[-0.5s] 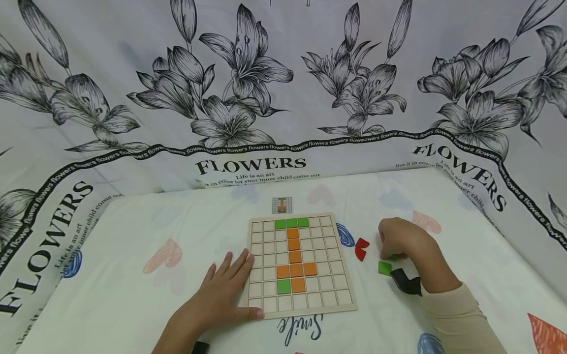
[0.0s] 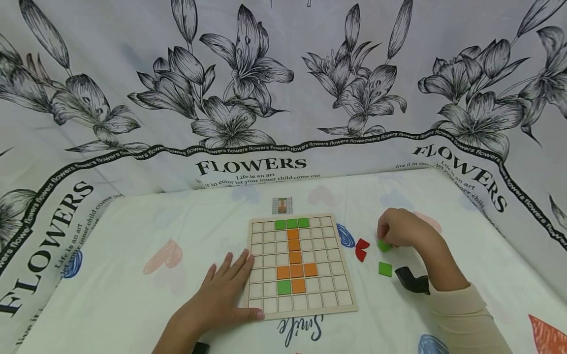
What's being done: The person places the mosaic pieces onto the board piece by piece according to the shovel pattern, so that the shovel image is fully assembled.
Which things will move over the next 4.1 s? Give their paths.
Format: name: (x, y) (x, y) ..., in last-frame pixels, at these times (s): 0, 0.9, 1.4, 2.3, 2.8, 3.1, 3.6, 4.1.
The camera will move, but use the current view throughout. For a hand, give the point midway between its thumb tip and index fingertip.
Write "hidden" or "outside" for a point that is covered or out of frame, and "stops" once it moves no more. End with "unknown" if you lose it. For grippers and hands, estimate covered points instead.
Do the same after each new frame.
green square tile: (384, 245) (348, 256) (329, 269) (312, 282) stops
red quarter-circle tile: (363, 244) (363, 244) (363, 244) (363, 244) (363, 244) (363, 244) (356, 242) (350, 240)
right hand: (378, 244) (344, 254) (326, 266) (307, 280) (308, 286) (308, 287) (355, 249) (342, 239)

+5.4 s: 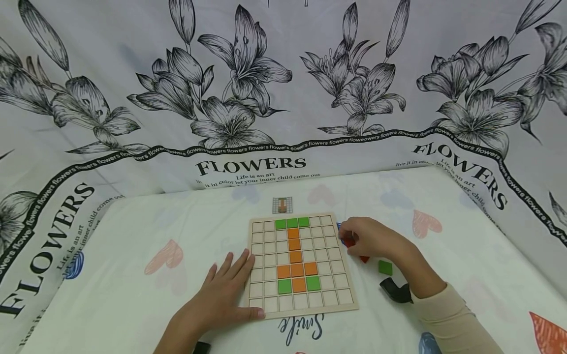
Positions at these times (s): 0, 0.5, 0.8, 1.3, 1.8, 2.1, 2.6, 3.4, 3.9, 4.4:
green square tile: (385, 267) (385, 267) (385, 267) (385, 267) (385, 267) (385, 267) (385, 267) (385, 267) (383, 261) (362, 241)
red quarter-circle tile: (349, 242) (349, 241) (349, 241) (329, 253) (296, 291) (287, 300) stops
right hand: (341, 246) (343, 244) (342, 246) (322, 260) (288, 298) (280, 308) (276, 314) (364, 264) (368, 261) (346, 240)

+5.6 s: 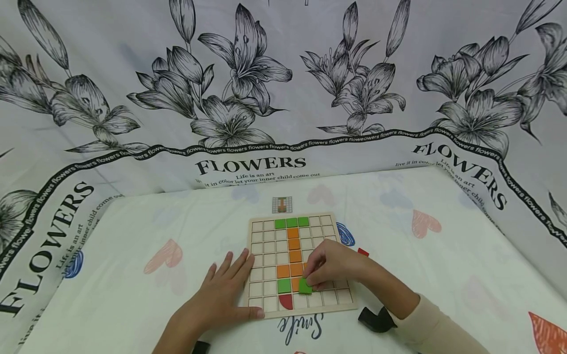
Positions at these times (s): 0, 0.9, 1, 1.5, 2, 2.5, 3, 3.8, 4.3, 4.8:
green square tile: (306, 286) (300, 301) stops
red quarter-circle tile: (363, 252) (363, 252) (363, 252) (363, 252) (363, 252) (357, 253) (350, 260) (338, 273) (318, 288) (314, 299)
right hand: (300, 285) (296, 302) (299, 300) (354, 257) (365, 256) (352, 258) (349, 257) (334, 271) (314, 288) (311, 296)

